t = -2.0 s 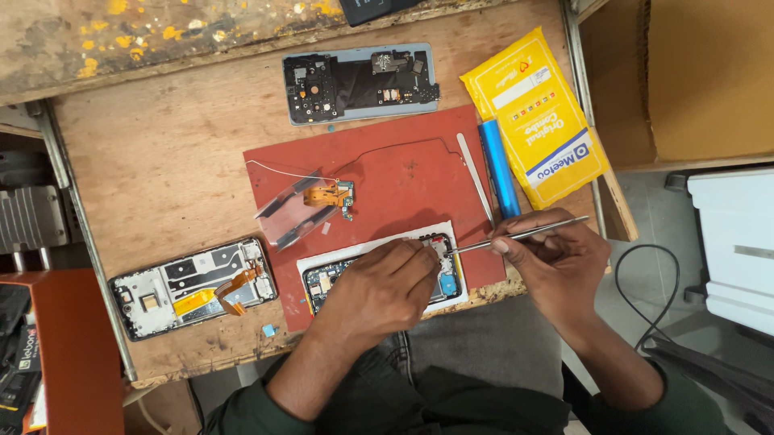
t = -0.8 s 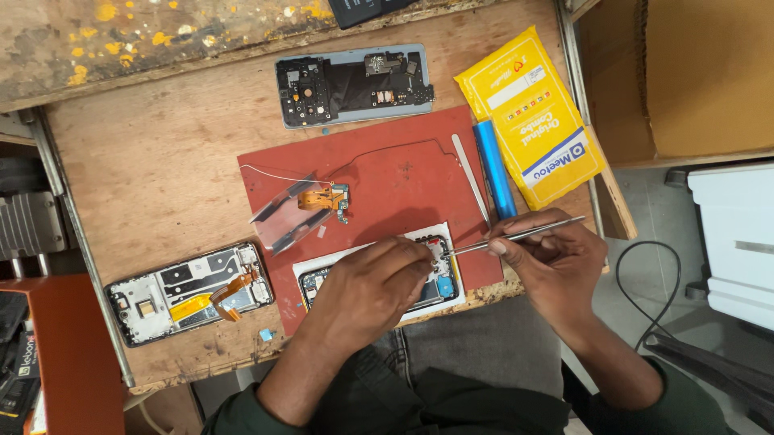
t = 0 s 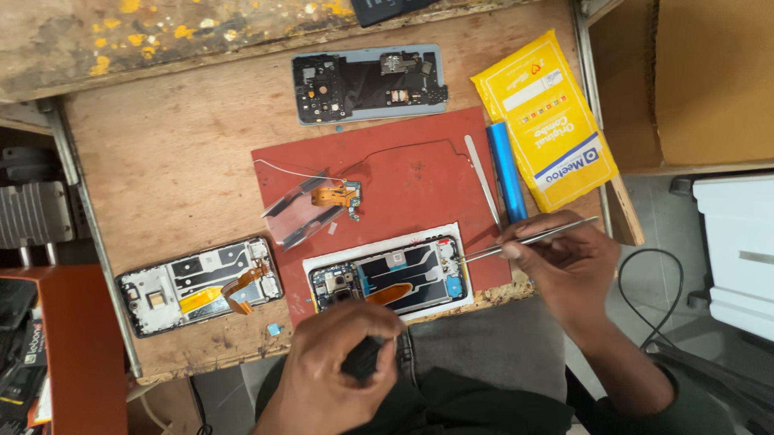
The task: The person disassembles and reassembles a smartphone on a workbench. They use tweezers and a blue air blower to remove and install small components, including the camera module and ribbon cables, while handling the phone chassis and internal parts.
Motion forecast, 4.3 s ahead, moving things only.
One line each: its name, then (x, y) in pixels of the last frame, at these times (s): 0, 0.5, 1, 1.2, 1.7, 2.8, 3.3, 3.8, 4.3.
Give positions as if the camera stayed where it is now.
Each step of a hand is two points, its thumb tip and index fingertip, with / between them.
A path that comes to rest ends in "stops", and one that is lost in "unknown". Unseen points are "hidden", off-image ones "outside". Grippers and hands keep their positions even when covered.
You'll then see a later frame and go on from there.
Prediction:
metal tweezers: (532, 238) (470, 204) (454, 207) (458, 204) (506, 199) (364, 268) (397, 278) (388, 315) (364, 330)
silver and copper phone chassis: (200, 286) (200, 286) (200, 286) (200, 286) (204, 278) (207, 282) (209, 295) (258, 322) (261, 322)
orange ribbon cable: (239, 288) (239, 288) (239, 288) (239, 288) (239, 288) (239, 288) (232, 328) (292, 307) (298, 301)
tiny blue and grey phone component: hidden (300, 380) (228, 348) (200, 336) hidden hidden hidden hidden hidden
left hand: (389, 347)/(389, 334) (298, 387)/(292, 377) (237, 351)/(220, 349) (230, 328)/(185, 302) (248, 293)/(232, 272) (236, 290)/(210, 254) (245, 322)/(205, 256) (291, 335)/(259, 265) (293, 333)/(262, 266)
right hand: (510, 246)/(522, 232) (474, 226)/(466, 187) (454, 229)/(453, 195) (459, 228)/(462, 197) (503, 229)/(502, 171) (341, 295)/(347, 276) (372, 279)/(376, 270) (370, 316)/(366, 298) (344, 318)/(337, 301)

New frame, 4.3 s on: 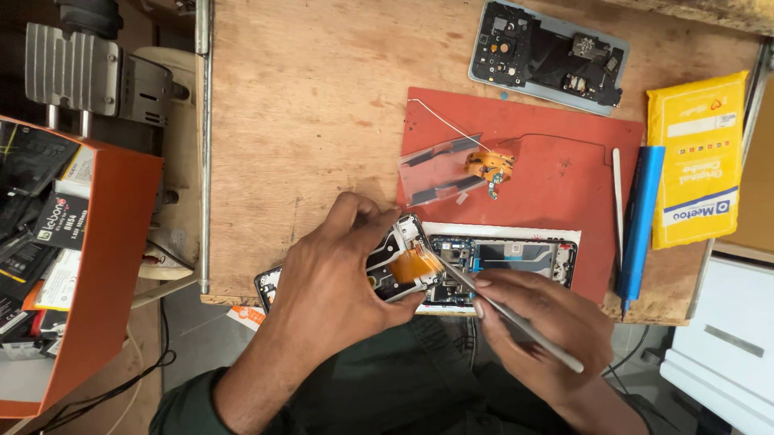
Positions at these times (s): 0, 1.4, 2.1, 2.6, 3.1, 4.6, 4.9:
metal tweezers: (510, 314) (477, 333) (532, 313) (409, 323) (574, 252) (635, 239) (691, 265)
orange ribbon cable: (414, 263) (417, 243) (437, 241) (413, 244) (597, 178) (526, 133) (526, 133)
left hand: (414, 297)/(394, 216) (417, 293)/(399, 208) (418, 294)/(398, 213) (402, 279)/(394, 207) (416, 290)/(394, 205) stops
right hand: (477, 295)/(484, 277) (454, 309)/(458, 300) (491, 282)/(502, 272) (394, 287)/(403, 280) (558, 222)/(569, 207) (588, 226)/(595, 219) (640, 228)/(658, 220)

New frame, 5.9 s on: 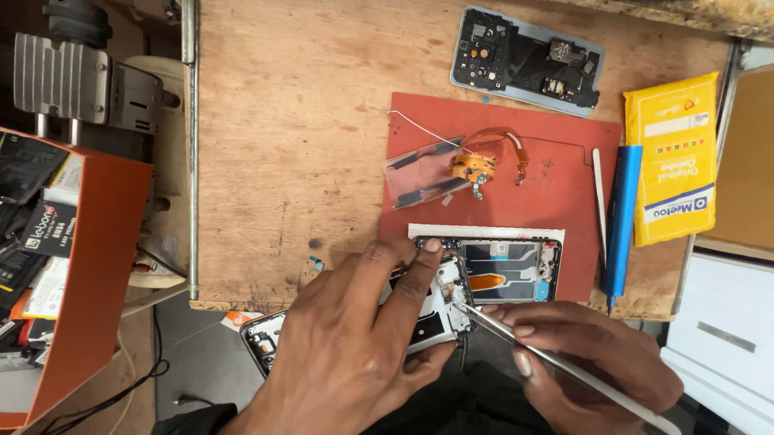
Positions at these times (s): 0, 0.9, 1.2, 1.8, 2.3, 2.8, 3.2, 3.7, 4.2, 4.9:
metal tweezers: (568, 369) (586, 376) (577, 390) (560, 395) (560, 399) (561, 401) (558, 400) (567, 390) (603, 414) outside
silver and copper phone chassis: (357, 320) (381, 331) (396, 339) (398, 341) (399, 344) (399, 345) (400, 344) (399, 341) (447, 388) (471, 434)
left hand: (447, 350)/(426, 246) (454, 377)/(429, 259) (454, 402)/(456, 269) (455, 409)/(461, 278) (457, 411)/(460, 280) (458, 414)/(462, 277) (460, 414)/(462, 278) (463, 402)/(464, 270) (480, 389)/(442, 345) (487, 424)/(456, 425)
right hand: (518, 352)/(526, 332) (541, 359)/(551, 340) (551, 391)/(553, 362) (534, 379)/(547, 368) (536, 389)/(554, 377) (537, 395)/(555, 377) (542, 392)/(553, 375) (568, 397)/(568, 369) (563, 391)/(578, 378) outside

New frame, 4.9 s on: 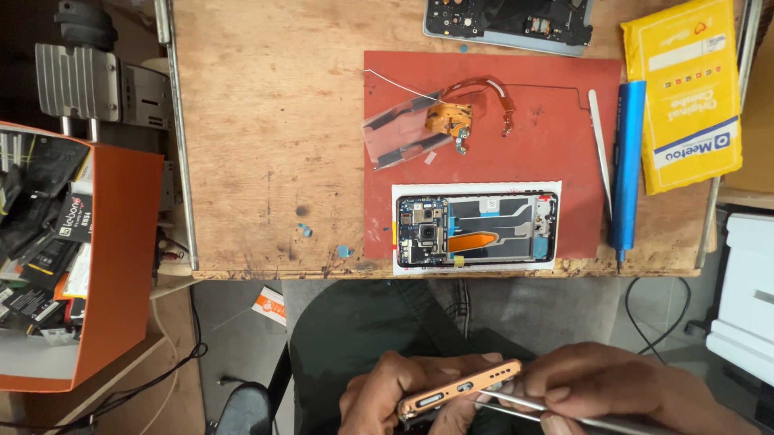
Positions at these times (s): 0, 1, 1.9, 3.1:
metal tweezers: (593, 418) (602, 425) (633, 406) (576, 324)
silver and copper phone chassis: (460, 393) (468, 408) (473, 410) (466, 358)
left hand: (475, 382)/(445, 384) (476, 387)/(445, 394) (480, 396)/(450, 397) (460, 359)/(452, 359)
right hand: (578, 434)/(563, 401) (613, 423)/(561, 398) (547, 389)/(558, 387) (523, 335)/(526, 337)

